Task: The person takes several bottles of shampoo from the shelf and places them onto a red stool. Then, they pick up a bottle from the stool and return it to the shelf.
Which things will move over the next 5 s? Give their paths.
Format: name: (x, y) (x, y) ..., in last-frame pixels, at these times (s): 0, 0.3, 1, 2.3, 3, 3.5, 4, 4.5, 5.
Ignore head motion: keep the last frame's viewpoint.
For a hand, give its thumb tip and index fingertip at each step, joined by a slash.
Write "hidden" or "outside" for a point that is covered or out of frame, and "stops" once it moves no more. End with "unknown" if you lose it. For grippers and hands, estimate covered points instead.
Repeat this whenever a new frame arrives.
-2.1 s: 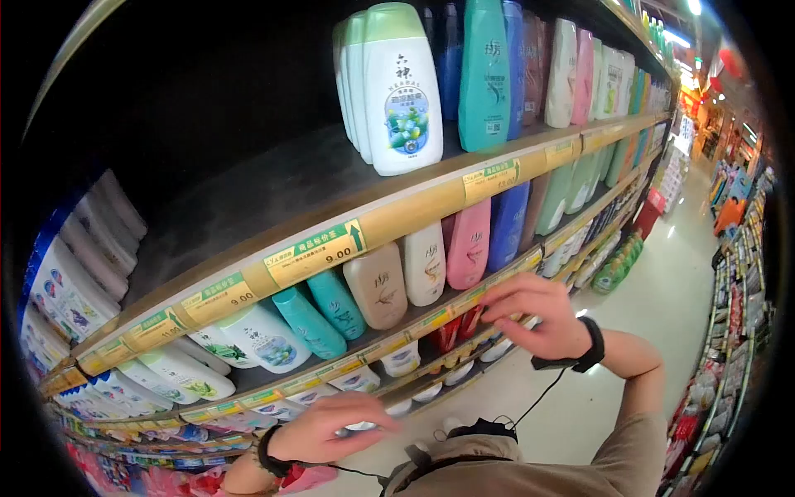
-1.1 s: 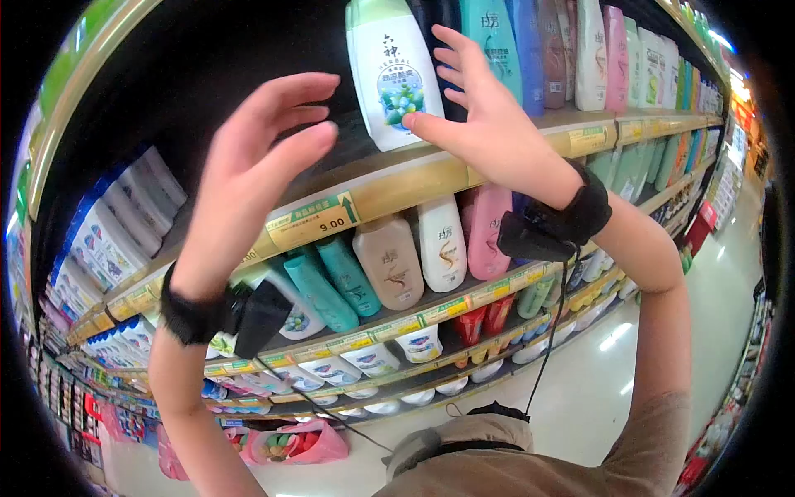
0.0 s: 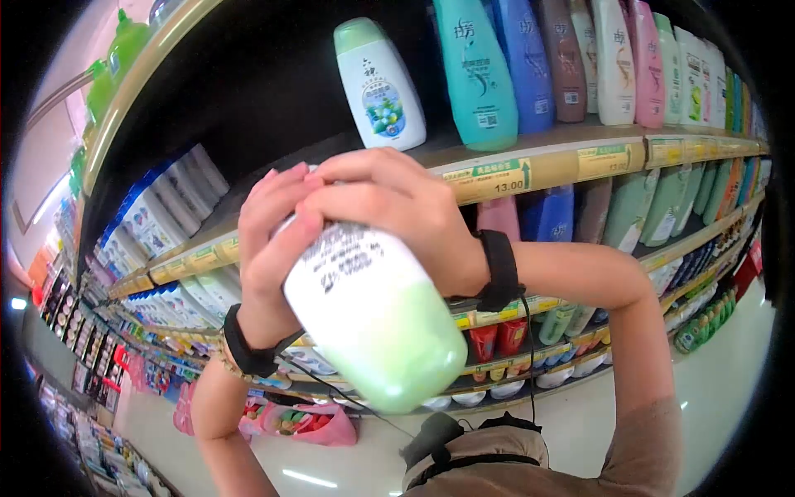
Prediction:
white shampoo bottle with green cap and blue label: (370, 304) (333, 283) (365, 89) (366, 115) stops
left hand: (348, 246)/(315, 218) (306, 243)/(279, 185) (371, 122)/(347, 96) (364, 439)/(368, 431) outside unknown
right hand: (334, 237)/(314, 209) (340, 220)/(307, 196) (387, 123)/(404, 59) (376, 443)/(361, 422) outside unknown

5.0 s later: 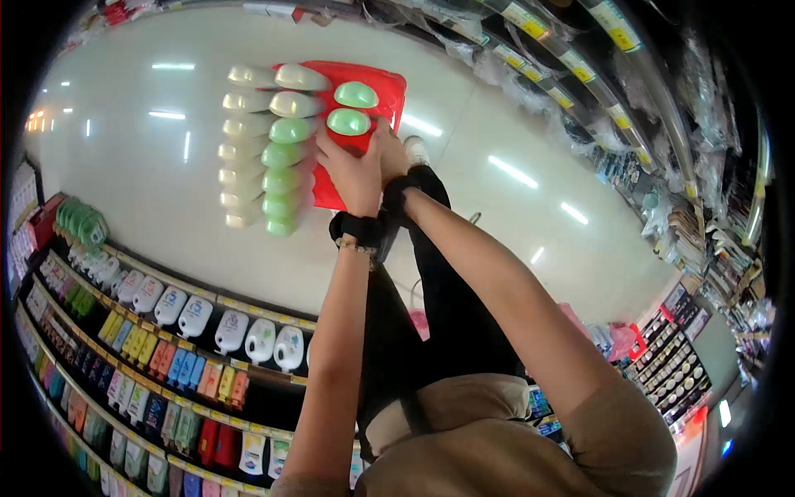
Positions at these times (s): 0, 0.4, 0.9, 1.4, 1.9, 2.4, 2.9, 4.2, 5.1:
white shampoo bottle with green cap and floral label: (349, 122) (353, 134) (327, 253) (279, 436) (267, 496) outside outside outside outside
left hand: (382, 132)/(326, 126) (379, 131)/(333, 131) (349, 255)/(317, 268) (285, 451)/(264, 432) outside/(263, 496) outside outside outside outside
right hand: (359, 141)/(373, 119) (364, 136)/(368, 124) (367, 270)/(361, 244) (297, 435)/(299, 427) outside/(270, 493) outside outside outside outside

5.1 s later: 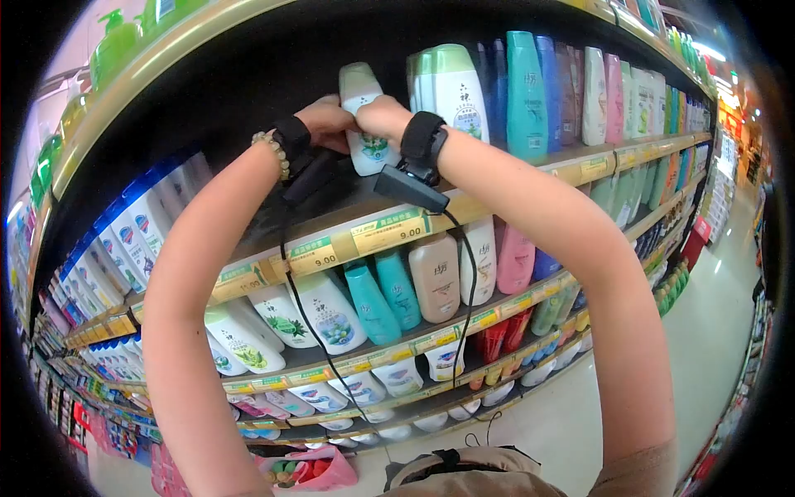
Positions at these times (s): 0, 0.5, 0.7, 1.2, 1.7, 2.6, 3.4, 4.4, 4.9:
white shampoo bottle with green cap and floral label: (368, 121) (387, 111) (395, 107) (401, 105) (407, 107) (408, 105) (406, 128) hidden hidden
left hand: (371, 125)/(366, 116) (392, 112)/(387, 109) (401, 111)/(400, 105) (407, 111)/(409, 100) (411, 109)/(415, 94) (415, 109)/(417, 95) (402, 110)/(401, 105) outside unknown
right hand: (351, 119)/(354, 118) (442, 97)/(443, 89) (480, 118)/(492, 81) (469, 142)/(486, 100) (470, 143)/(485, 104) (470, 144)/(486, 107) (477, 144)/(495, 98) outside unknown

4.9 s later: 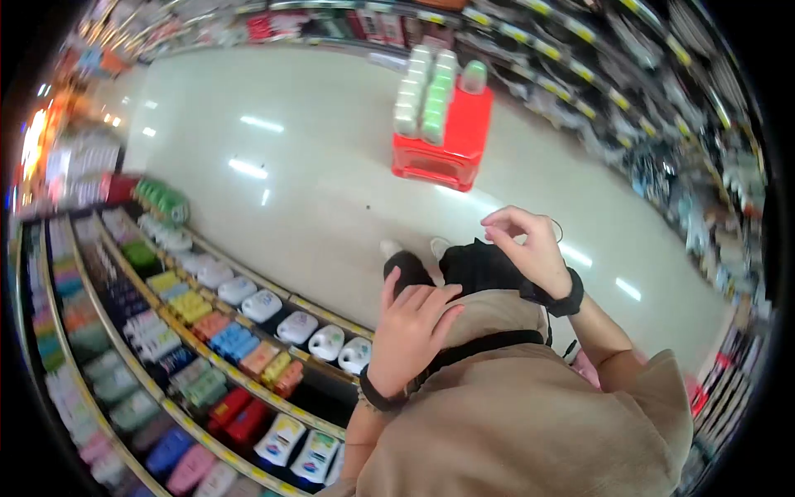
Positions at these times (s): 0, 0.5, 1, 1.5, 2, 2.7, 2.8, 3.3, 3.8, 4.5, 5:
white shampoo bottle with green cap and floral label: (472, 78) (472, 78) (472, 78) (473, 76) (496, 117) (444, 286) (433, 315) (366, 358) (237, 351) outside hidden
left hand: (453, 307)/(456, 292) (455, 166)/(458, 155) (492, 114)/(489, 106) (480, 75)/(461, 67) (501, 118)/(488, 119) (426, 287)/(428, 278) (422, 318)/(420, 308) (361, 366)/(353, 356) (225, 364)/(233, 353) outside unknown
right hand: (490, 229)/(488, 226) (481, 156)/(482, 155) (483, 86)/(492, 67) (476, 89)/(473, 72) (501, 129)/(499, 124) (430, 272)/(434, 279) (412, 305)/(419, 312) (351, 354)/(362, 350) (226, 346)/(232, 339) (187, 475)/(190, 477) outside

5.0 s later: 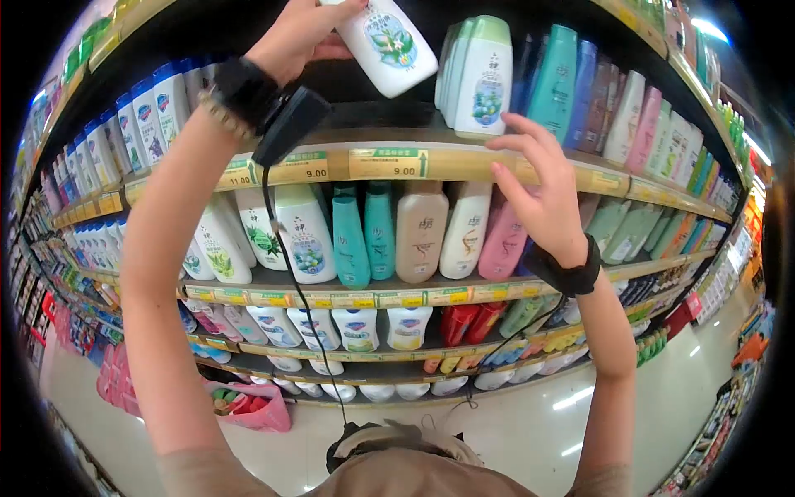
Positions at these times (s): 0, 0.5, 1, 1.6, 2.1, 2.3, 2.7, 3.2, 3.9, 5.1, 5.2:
white shampoo bottle with green cap and floral label: (383, 40) (405, 38) (424, 51) hidden hidden hidden hidden hidden hidden hidden hidden
left hand: (365, 5)/(354, 14) (414, 28)/(399, 16) (433, 44)/(434, 41) (439, 67)/(441, 66) (437, 73)/(438, 71) (436, 74)/(436, 73) (429, 63)/(430, 60) (434, 32)/(433, 31) (431, 318)/(450, 295) unknown
right hand: (500, 168)/(499, 147) (487, 152)/(486, 133) (512, 155)/(511, 139) (520, 146)/(520, 131) (522, 151)/(523, 141) (520, 151)/(523, 141) (520, 154)/(521, 136) (496, 162)/(502, 125) (467, 336)/(459, 325) unknown

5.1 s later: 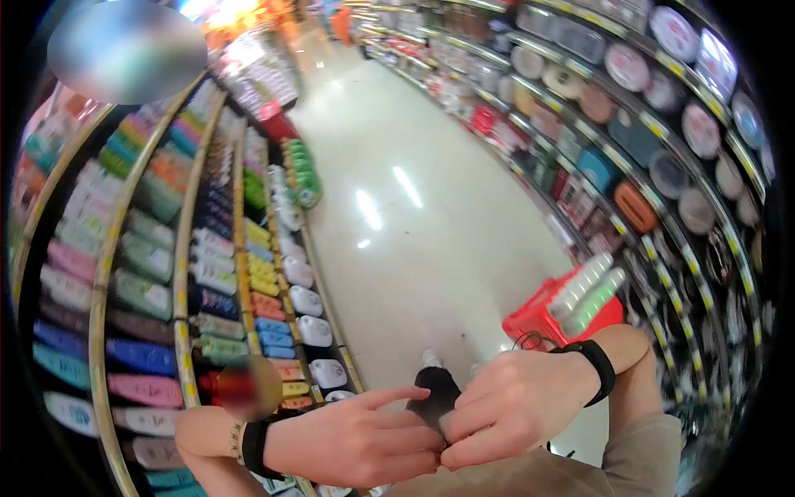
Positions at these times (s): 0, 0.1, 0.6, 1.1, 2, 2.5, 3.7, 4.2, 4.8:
white shampoo bottle with green cap and yellow-green label: hidden hidden (578, 325) (578, 325) (578, 325) (579, 327) (641, 348) (687, 374) (659, 381)
left hand: (422, 467)/(423, 462) (439, 447)/(450, 445) (524, 396)/(536, 393) (596, 430)/(598, 418) (583, 331)/(592, 322) (582, 327)/(591, 320) (653, 330)/(650, 327) (681, 385)/(678, 380) (652, 386)/(648, 387)
right hand: (469, 451)/(453, 451) (496, 436)/(502, 427) (525, 380)/(525, 374) (589, 415)/(600, 408) (586, 339)/(590, 334) (566, 335)/(575, 332) (637, 355)/(629, 350) (687, 386)/(685, 380) (667, 387)/(667, 391)

